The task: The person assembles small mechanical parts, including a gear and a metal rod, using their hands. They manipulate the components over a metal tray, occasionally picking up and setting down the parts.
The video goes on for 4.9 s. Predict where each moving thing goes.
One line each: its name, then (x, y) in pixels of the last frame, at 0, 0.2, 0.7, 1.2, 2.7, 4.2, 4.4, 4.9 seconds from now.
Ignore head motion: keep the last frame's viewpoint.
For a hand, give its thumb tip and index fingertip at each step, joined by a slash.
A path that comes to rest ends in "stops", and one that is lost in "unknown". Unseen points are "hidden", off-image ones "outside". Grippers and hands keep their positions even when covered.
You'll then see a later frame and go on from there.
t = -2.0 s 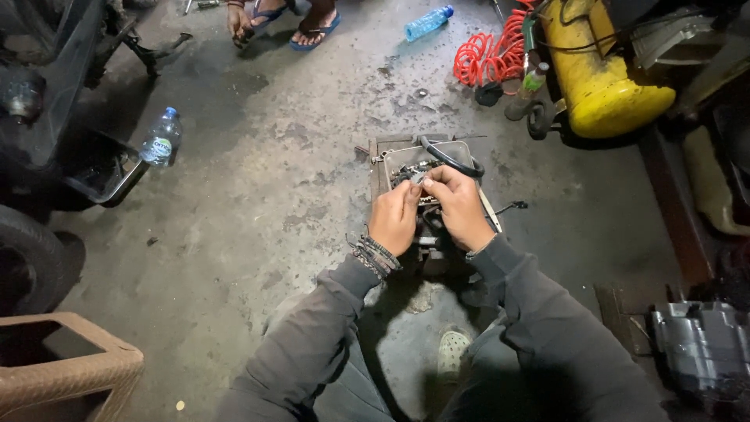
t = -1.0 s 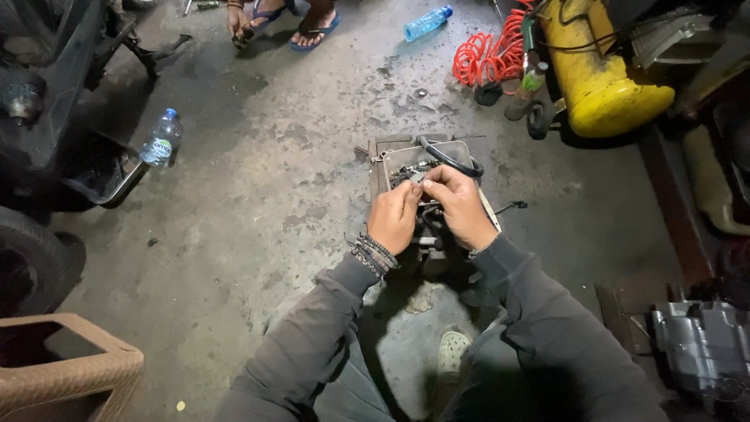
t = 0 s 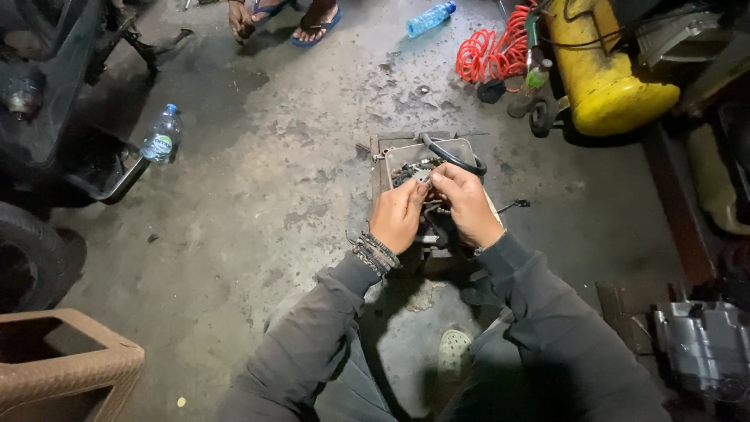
right hand: (436, 175)/(429, 179) (432, 175)/(424, 180) (432, 180)/(436, 197) (428, 181)/(434, 193) (427, 182)/(439, 203) (436, 172)/(427, 182) stops

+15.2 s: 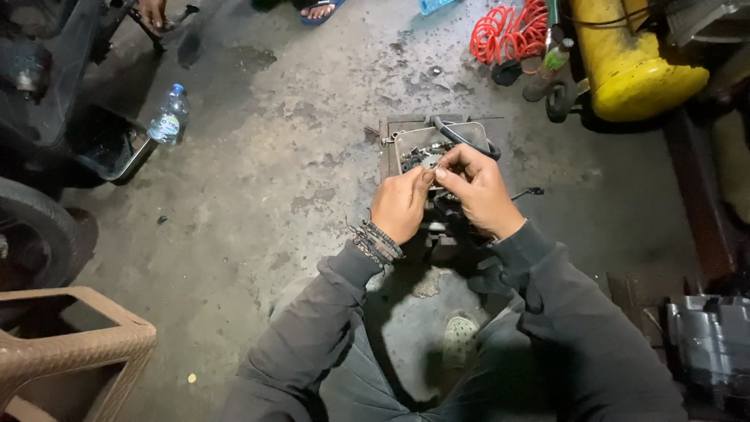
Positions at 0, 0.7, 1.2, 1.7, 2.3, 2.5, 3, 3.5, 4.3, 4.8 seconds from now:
left hand: (425, 170)/(427, 192) (418, 162)/(406, 194) (421, 167)/(416, 187) (419, 172)/(416, 192) (431, 171)/(418, 186) (419, 170)/(418, 194) (424, 170)/(415, 188) (412, 162)/(419, 190) (415, 164)/(415, 192) (403, 162)/(419, 185)
right hand: (434, 170)/(435, 167) (431, 194)/(434, 177) (433, 187)/(437, 172) (437, 192)/(439, 180) (436, 184)/(438, 177) (435, 187)/(432, 183) (438, 178)/(434, 173) (436, 169)/(430, 169) (436, 168)/(431, 169) (429, 167)/(432, 162)

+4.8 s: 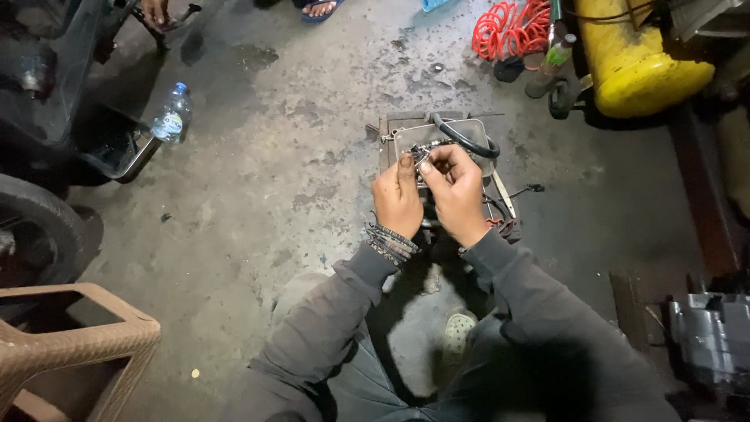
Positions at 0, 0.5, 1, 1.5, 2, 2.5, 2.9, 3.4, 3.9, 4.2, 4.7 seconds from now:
left hand: (400, 159)/(417, 182) (402, 165)/(422, 184) (402, 163)/(424, 184) (406, 162)/(422, 183) (408, 163)/(424, 176) (405, 165)/(424, 182) (402, 164)/(416, 190) (404, 163)/(418, 196) (404, 162)/(418, 197) (402, 161)/(419, 195) (403, 168)/(405, 197)
right hand: (426, 163)/(429, 159) (428, 161)/(428, 159) (436, 160)/(431, 161) (432, 161)/(433, 160) (436, 160)/(433, 161) (434, 163)/(432, 164) (428, 168)/(432, 164) (433, 165)/(431, 168) (434, 166)/(435, 167) (433, 168)/(435, 165) (441, 175)/(435, 166)

